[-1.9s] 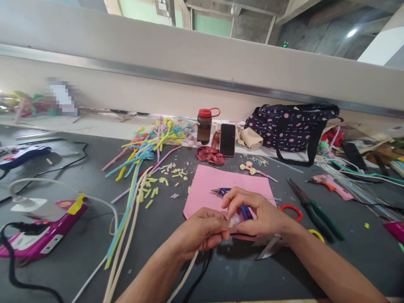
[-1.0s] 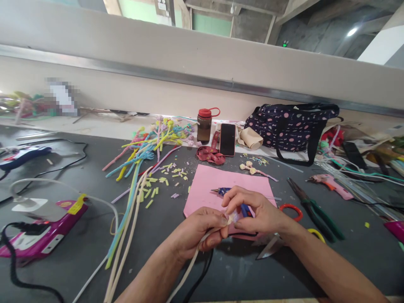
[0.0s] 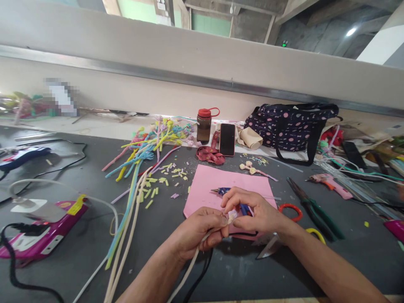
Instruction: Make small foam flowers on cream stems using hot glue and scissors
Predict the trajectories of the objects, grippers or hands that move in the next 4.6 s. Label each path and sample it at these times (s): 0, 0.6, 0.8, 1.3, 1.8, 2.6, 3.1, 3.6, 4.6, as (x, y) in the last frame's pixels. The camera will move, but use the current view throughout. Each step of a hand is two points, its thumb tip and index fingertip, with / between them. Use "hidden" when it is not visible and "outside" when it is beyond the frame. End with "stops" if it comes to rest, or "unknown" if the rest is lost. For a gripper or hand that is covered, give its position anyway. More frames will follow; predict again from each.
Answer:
cream stem with lilac foam flower: (197, 251) (208, 242) (209, 242) (203, 251) (206, 247) (208, 249) (209, 249) (209, 245) (213, 242)
left hand: (228, 219)/(227, 236) (225, 213)/(224, 220) (226, 214)/(222, 223) (227, 215)/(221, 223) (230, 216)/(222, 222) (232, 218)/(225, 224) (234, 222)/(224, 228) (230, 217)/(223, 223) (225, 210)/(229, 220)
right hand: (232, 225)/(226, 217) (237, 199)/(233, 195) (235, 205)/(230, 199) (236, 212)/(228, 200) (236, 219)/(229, 200) (233, 223)/(229, 210) (231, 232)/(227, 216) (236, 210)/(229, 199) (241, 191)/(239, 190)

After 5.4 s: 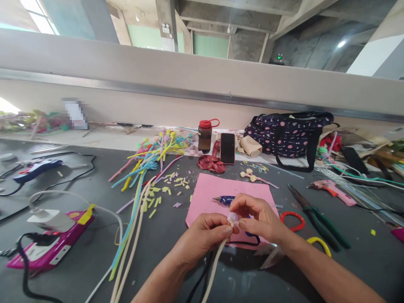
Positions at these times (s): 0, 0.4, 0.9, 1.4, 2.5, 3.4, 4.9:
cream stem with lilac foam flower: (218, 254) (217, 252) (208, 246) (208, 249) (211, 243) (210, 243) (214, 246)
blue hot glue gun: (241, 208) (241, 208) (241, 208) (241, 208) (268, 179) (259, 206) (257, 211)
left hand: (234, 227)/(238, 234) (232, 224)/(234, 233) (219, 207)/(222, 214) (216, 203)/(220, 209) (207, 199)/(214, 202) (213, 202)/(217, 207) (218, 206)/(220, 211)
right hand: (237, 223)/(233, 215) (239, 215)/(234, 207) (256, 210)/(258, 217) (254, 239)/(254, 242) (263, 199)/(269, 186) (257, 220)/(247, 220) (255, 227)/(252, 223)

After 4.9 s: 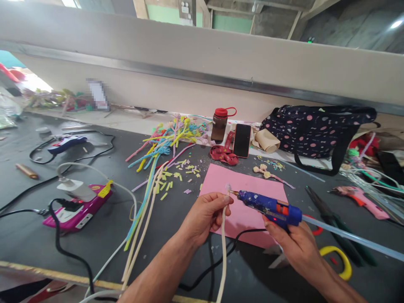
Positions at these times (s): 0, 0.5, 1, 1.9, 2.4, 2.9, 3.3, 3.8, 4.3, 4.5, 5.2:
cream stem with lilac foam flower: (223, 237) (223, 237) (223, 236) (218, 235) (218, 242) (216, 240) (208, 233) (209, 234) stops
blue hot glue gun: (273, 210) (273, 209) (279, 209) (273, 199) (252, 202) (252, 210) stops
left hand: (229, 198)/(232, 203) (230, 197)/(231, 204) (229, 198)/(231, 203) (222, 192)/(225, 197) (229, 203)/(234, 211) (224, 204)/(230, 211) (216, 195)/(221, 203) (216, 199)/(224, 205) stops
right hand: (269, 225)/(263, 219) (268, 225)/(263, 219) (270, 224)/(261, 219) (268, 210)/(264, 219) (250, 209)/(249, 203) (247, 208)/(245, 202) (208, 182)/(207, 185) (194, 183)/(192, 186) (174, 185)/(168, 188) (170, 190)/(168, 193) (179, 180)/(175, 181)

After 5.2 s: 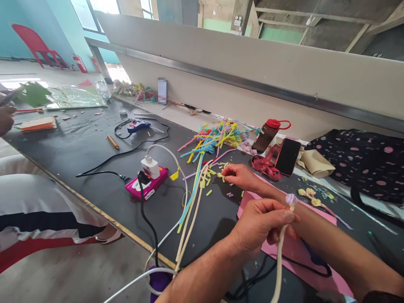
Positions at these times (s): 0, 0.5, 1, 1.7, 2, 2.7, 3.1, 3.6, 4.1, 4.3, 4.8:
cream stem with lilac foam flower: (280, 247) (280, 246) (280, 247) (275, 241) (280, 247) (279, 249) (281, 250) (281, 251) (281, 250) (283, 247) (280, 250)
small yellow-green foam piece: hidden hidden (219, 175) (243, 175) (282, 194) (285, 202) (287, 208) (290, 211) (293, 212) (294, 213) (291, 207)
left hand: (294, 213)/(300, 223) (294, 214)/(299, 224) (294, 214)/(299, 223) (279, 194)/(281, 202) (278, 192)/(276, 199) (284, 203)/(280, 212) (287, 205)/(281, 215) (289, 208)/(282, 218) (292, 210)/(283, 216) (292, 210)/(284, 217) (289, 206)/(281, 214)
right hand: (226, 178)/(222, 178) (227, 178)/(220, 180) (226, 178)/(221, 180) (247, 176)/(245, 175) (284, 194)/(282, 195) (288, 208)/(285, 209) (291, 211)/(289, 213) (294, 214)/(292, 214) (298, 213)/(291, 213) (300, 211)/(291, 213) (300, 199)/(288, 206)

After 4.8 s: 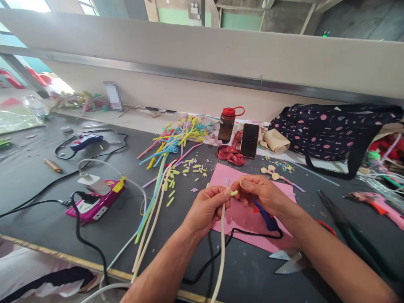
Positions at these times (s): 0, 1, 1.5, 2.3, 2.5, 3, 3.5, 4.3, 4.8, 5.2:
cream stem with lilac foam flower: (223, 236) (223, 239) (220, 239) (217, 236) (214, 237) (205, 242) (205, 244) (206, 245) (205, 244) (199, 237)
small yellow-green foam piece: (234, 193) (235, 198) (234, 195) (232, 194) (233, 196) (241, 201) (239, 204) (239, 204) (239, 203) (240, 200)
left hand: (231, 192)/(228, 201) (234, 195)/(229, 203) (231, 193)/(227, 203) (232, 199)/(234, 206) (233, 201)/(237, 209) (239, 209)/(239, 215) (241, 213)/(240, 218) (240, 213)/(239, 218) (241, 212)/(240, 217) (238, 209)/(238, 215)
right hand: (240, 184)/(234, 191) (237, 197)/(237, 200) (239, 189)/(237, 192) (248, 187)/(247, 191) (249, 188)/(248, 191) (247, 197)/(244, 200) (244, 200)/(243, 205) (244, 201)/(242, 205) (244, 200)/(240, 205) (251, 189)/(244, 189)

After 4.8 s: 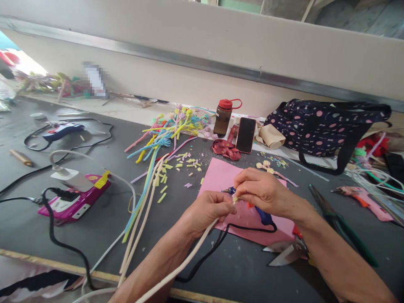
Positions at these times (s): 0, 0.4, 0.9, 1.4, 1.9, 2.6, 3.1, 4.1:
cream stem with lilac foam flower: (199, 243) (193, 236) (193, 235) (193, 236) (192, 237) (194, 235) (197, 240) (229, 236)
small yellow-green foam piece: (235, 199) (236, 196) (237, 198) (237, 199) (236, 200) (231, 188) (219, 179) (223, 176)
scissors with red and yellow handles: (297, 247) (297, 247) (297, 247) (297, 247) (297, 247) (297, 247) (297, 247) (311, 252)
left hand: (237, 208)/(236, 214) (234, 205)/(234, 212) (233, 207)/(235, 214) (234, 208)/(237, 216) (234, 208)/(237, 215) (231, 198)/(234, 206) (224, 191)/(223, 193) (229, 190)/(226, 190)
right hand: (240, 196)/(237, 201) (249, 186)/(242, 186) (244, 195)/(239, 196) (241, 197)/(239, 198) (241, 196)/(238, 199) (254, 170)/(257, 169) (247, 174)/(249, 170) (325, 228)/(317, 224)

